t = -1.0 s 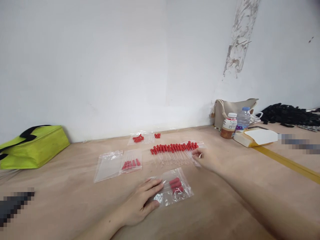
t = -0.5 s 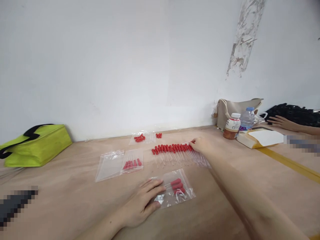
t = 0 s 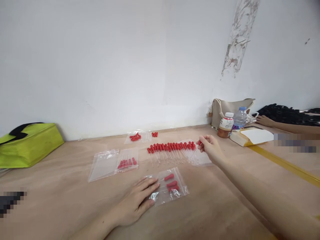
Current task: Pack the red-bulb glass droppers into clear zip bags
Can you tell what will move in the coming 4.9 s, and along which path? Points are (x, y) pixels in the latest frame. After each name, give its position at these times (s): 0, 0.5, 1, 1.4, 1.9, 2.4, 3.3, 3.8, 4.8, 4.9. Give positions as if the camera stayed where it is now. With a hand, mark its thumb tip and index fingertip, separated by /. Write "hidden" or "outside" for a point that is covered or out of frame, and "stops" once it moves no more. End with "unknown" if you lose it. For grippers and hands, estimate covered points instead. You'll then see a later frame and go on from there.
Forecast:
red-bulb glass dropper: (197, 149) (183, 169) (165, 181) (163, 182) (163, 182) (163, 182) hidden hidden hidden hidden
red-bulb glass dropper: hidden hidden hidden hidden (195, 151) (193, 158) (186, 174) (185, 175) (166, 189) (167, 189)
right hand: (199, 136)/(200, 139) (191, 159)/(194, 162) (180, 173)/(177, 176) (186, 162)/(186, 160) (192, 142)/(193, 144) (197, 142)/(196, 142) (194, 161)/(195, 161) (191, 165)/(194, 167) (177, 181)/(178, 170) (178, 178)/(180, 170)

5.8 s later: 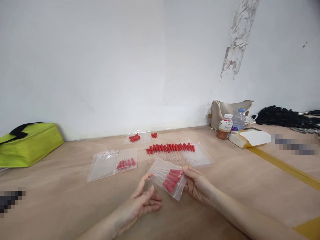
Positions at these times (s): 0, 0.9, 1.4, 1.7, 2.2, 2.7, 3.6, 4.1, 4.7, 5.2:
clear zip bag: (167, 178) (128, 160) stops
clear zip bag: (104, 164) (104, 164) (105, 164) (94, 152) (134, 207) (144, 199) (147, 200) (153, 200) (154, 199) (160, 192)
red-bulb glass dropper: hidden hidden hidden hidden hidden hidden (181, 158) (180, 176) (168, 192) (167, 190)
left hand: (153, 183)/(152, 173) (130, 152)/(129, 151) (99, 159)/(96, 158) (93, 146)/(86, 141) (137, 190)/(146, 177) (154, 217)/(162, 193) (153, 207)/(162, 194) (160, 203)/(168, 190) (162, 198)/(168, 186) (154, 204)/(161, 189)
right hand: (183, 169)/(184, 173) (180, 201)/(176, 195) (181, 201)/(177, 196) (181, 202)/(177, 197) (181, 201)/(177, 196) (172, 149)/(172, 151) (182, 142)/(183, 140) (187, 161)/(189, 162) (176, 191)/(179, 185) (178, 190)/(180, 184)

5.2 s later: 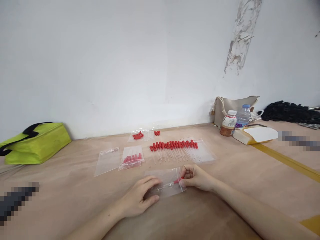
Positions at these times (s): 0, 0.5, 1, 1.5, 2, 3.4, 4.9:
red-bulb glass dropper: (170, 185) (168, 184) (167, 189) stops
red-bulb glass dropper: hidden hidden hidden hidden (181, 150) (177, 176) (169, 188)
left hand: (158, 197)/(164, 183) (153, 200)/(160, 188) (152, 198)/(158, 191) (152, 198)/(160, 191) (153, 198)/(160, 190) (151, 198)/(157, 180) (152, 199)/(159, 189)
right hand: (181, 184)/(183, 179) (178, 177)/(180, 181) (179, 182)/(176, 187) (184, 146)/(182, 147) (180, 144)/(180, 144) (183, 170)/(188, 169) (180, 149)/(180, 145)

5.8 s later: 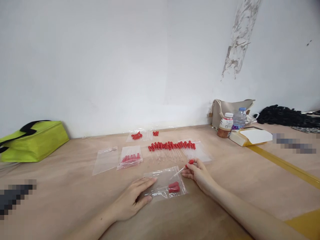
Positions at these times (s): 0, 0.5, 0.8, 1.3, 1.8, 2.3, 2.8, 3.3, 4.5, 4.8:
red-bulb glass dropper: (183, 168) (175, 178) (169, 181) (166, 182) (164, 182) (164, 182) (164, 182) (164, 182) hidden hidden
red-bulb glass dropper: hidden hidden hidden hidden hidden (195, 151) (191, 148) (189, 163) (167, 178) (164, 179)
left hand: (150, 197)/(157, 179) (149, 197)/(156, 177) (150, 196)/(157, 178) (150, 197)/(157, 179) (150, 196)/(159, 185) (149, 197)/(159, 189) (149, 197)/(158, 183) (150, 197)/(158, 185) (150, 197)/(157, 180) (150, 196)/(158, 182)
right hand: (186, 163)/(190, 162) (181, 178)/(185, 174) (178, 177)/(178, 175) (179, 178)/(175, 177) (178, 175)/(178, 176) (192, 149)/(192, 147) (189, 145)/(189, 143) (191, 159)/(195, 150) (176, 175)/(177, 175) (177, 173)/(176, 172)

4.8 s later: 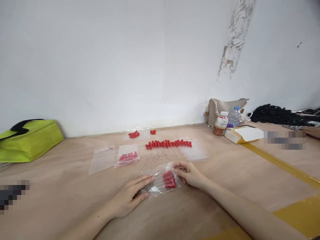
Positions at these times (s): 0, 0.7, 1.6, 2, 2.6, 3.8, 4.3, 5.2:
clear zip bag: (161, 179) (159, 177) (160, 178) (159, 178) (160, 179) (155, 174) (125, 162) (109, 159)
red-bulb glass dropper: hidden (192, 149) (181, 161) (170, 171) (161, 178) hidden hidden hidden
left hand: (147, 193)/(155, 179) (146, 193)/(155, 181) (146, 193)/(155, 179) (146, 193)/(154, 178) (146, 193)/(154, 177) (152, 190)/(156, 172) (129, 160)/(125, 156) unknown
right hand: (173, 171)/(172, 170) (191, 147)/(192, 145) (183, 157)/(188, 151) (175, 167)/(178, 164) (173, 167)/(173, 170) (172, 173)/(167, 171) (173, 192)/(171, 189) (176, 185)/(174, 183)

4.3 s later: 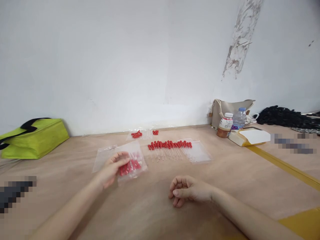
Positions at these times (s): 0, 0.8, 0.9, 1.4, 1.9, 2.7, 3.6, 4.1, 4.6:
clear zip bag: (129, 162) (113, 159) stops
clear zip bag: (103, 157) (105, 155) (105, 155) (128, 152) (160, 191) (160, 190) (168, 188) (166, 185) (166, 187)
red-bulb glass dropper: hidden hidden hidden hidden hidden hidden (182, 173) (176, 185) (175, 185)
right hand: (176, 194)/(173, 191) (179, 186)/(177, 184) (179, 186)/(177, 183) (179, 181)/(178, 181) (185, 166)/(187, 167) unknown

